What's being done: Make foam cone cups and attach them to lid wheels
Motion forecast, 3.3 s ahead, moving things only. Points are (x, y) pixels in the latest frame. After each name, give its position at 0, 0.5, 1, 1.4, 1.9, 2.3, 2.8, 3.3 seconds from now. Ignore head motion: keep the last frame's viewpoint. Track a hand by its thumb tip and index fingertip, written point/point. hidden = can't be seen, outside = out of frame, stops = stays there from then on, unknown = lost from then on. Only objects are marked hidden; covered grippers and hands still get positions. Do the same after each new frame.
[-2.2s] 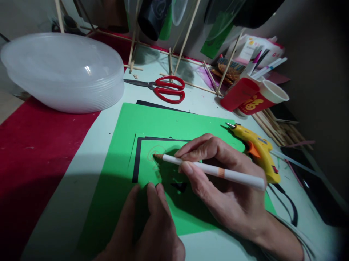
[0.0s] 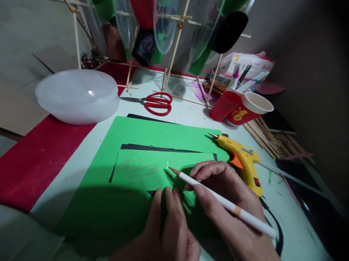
white marker pen with orange band: (222, 201) (232, 192) (223, 194) stops
right hand: (197, 180)/(201, 184) (204, 171)/(208, 183) (196, 176)/(198, 185) (195, 176)/(198, 184) (195, 177)/(198, 185) (194, 176)/(198, 187) (197, 178)/(200, 186) (195, 175)/(197, 186)

